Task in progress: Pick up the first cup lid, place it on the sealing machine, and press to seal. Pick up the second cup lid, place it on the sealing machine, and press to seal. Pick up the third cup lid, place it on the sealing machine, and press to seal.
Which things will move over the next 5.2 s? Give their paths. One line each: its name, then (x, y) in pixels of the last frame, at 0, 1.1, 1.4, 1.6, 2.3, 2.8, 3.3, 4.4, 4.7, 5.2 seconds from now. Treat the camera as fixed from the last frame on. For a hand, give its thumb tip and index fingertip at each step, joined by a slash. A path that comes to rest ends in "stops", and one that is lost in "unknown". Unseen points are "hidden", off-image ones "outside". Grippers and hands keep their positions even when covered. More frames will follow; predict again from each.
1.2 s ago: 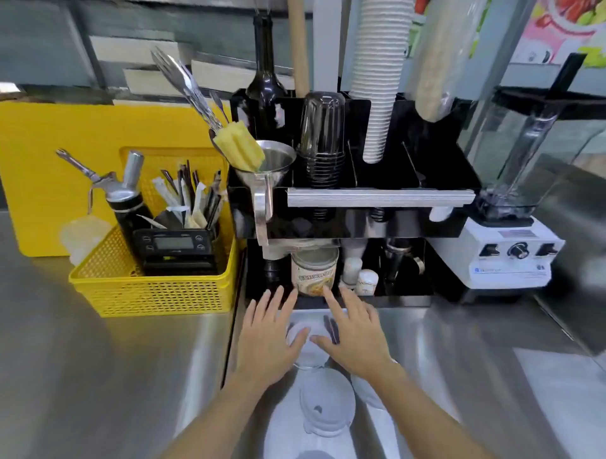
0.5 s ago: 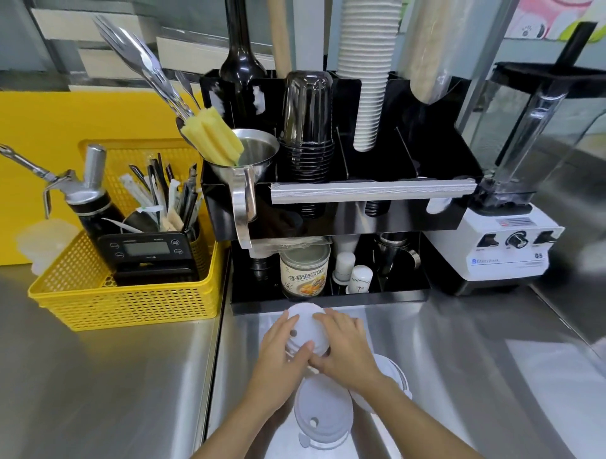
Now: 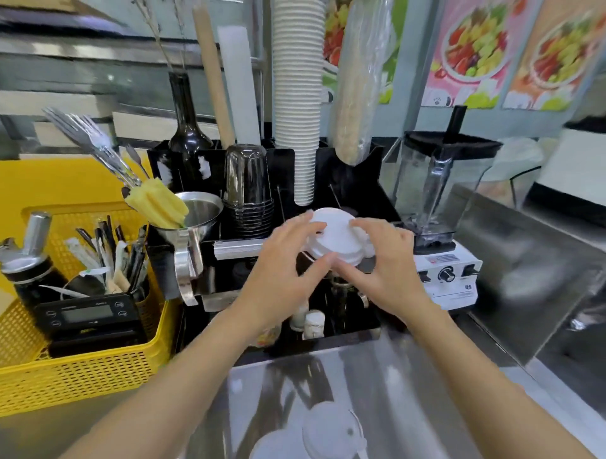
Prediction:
white plastic cup lid: (335, 237) (366, 223) (365, 229) (365, 229) (365, 229) hidden hidden hidden hidden hidden
white plastic cup lid: (333, 432) (333, 432) (333, 432) (333, 432) (333, 428) (372, 246) (367, 205) (363, 227) stops
white plastic cup lid: (278, 448) (278, 448) (278, 448) (278, 448) (278, 448) (278, 448) (278, 448) (278, 448) outside (290, 412)
left hand: (339, 253)/(332, 223) (375, 217)/(366, 235) (372, 253)/(370, 222) (360, 315)/(356, 271) (328, 454)/(320, 402) (357, 264)/(354, 235) (363, 215)/(359, 201) (314, 360)/(306, 314) outside/(268, 411) (286, 452)/(276, 380)
right hand: (326, 258)/(345, 227) (367, 220)/(371, 230) (377, 235)/(377, 210) (365, 301)/(373, 255) (337, 458)/(338, 397) (378, 271)/(380, 233) (364, 218)/(365, 202) (314, 371)/(316, 316) outside/(284, 415) (295, 448)/(292, 377)

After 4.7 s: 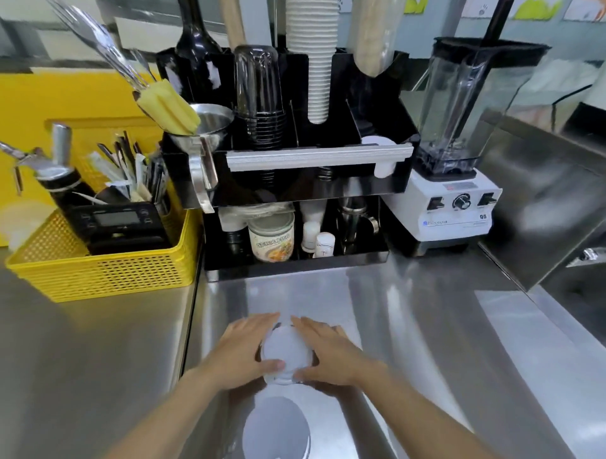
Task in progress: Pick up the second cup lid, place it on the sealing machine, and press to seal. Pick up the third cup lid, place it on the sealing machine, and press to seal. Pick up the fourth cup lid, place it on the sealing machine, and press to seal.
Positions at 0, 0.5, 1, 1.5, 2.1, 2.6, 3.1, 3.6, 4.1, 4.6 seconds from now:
white plastic cup lid: (286, 351) (299, 308) (379, 142) (386, 119) (379, 139) (379, 141) (379, 141) (379, 141) (379, 141) hidden
white plastic cup lid: (276, 431) (276, 431) (276, 431) (276, 431) (276, 431) (276, 431) (276, 431) (284, 414) (350, 233) (387, 111)
left hand: (292, 362)/(279, 309) (293, 335)/(286, 281) (378, 164)/(373, 114) (387, 128)/(381, 111) (381, 142)/(379, 135) (332, 228)/(333, 194) (284, 416)/(284, 350) outside/(298, 386) (338, 245)/(333, 210) (374, 114)/(376, 93)
right hand: (293, 372)/(293, 313) (301, 331)/(301, 279) (377, 159)/(390, 117) (382, 130)/(392, 104) (381, 139)/(382, 134) (347, 224)/(352, 170) (288, 418)/(276, 338) (285, 454)/(273, 367) (340, 260)/(361, 212) (381, 118)/(393, 95)

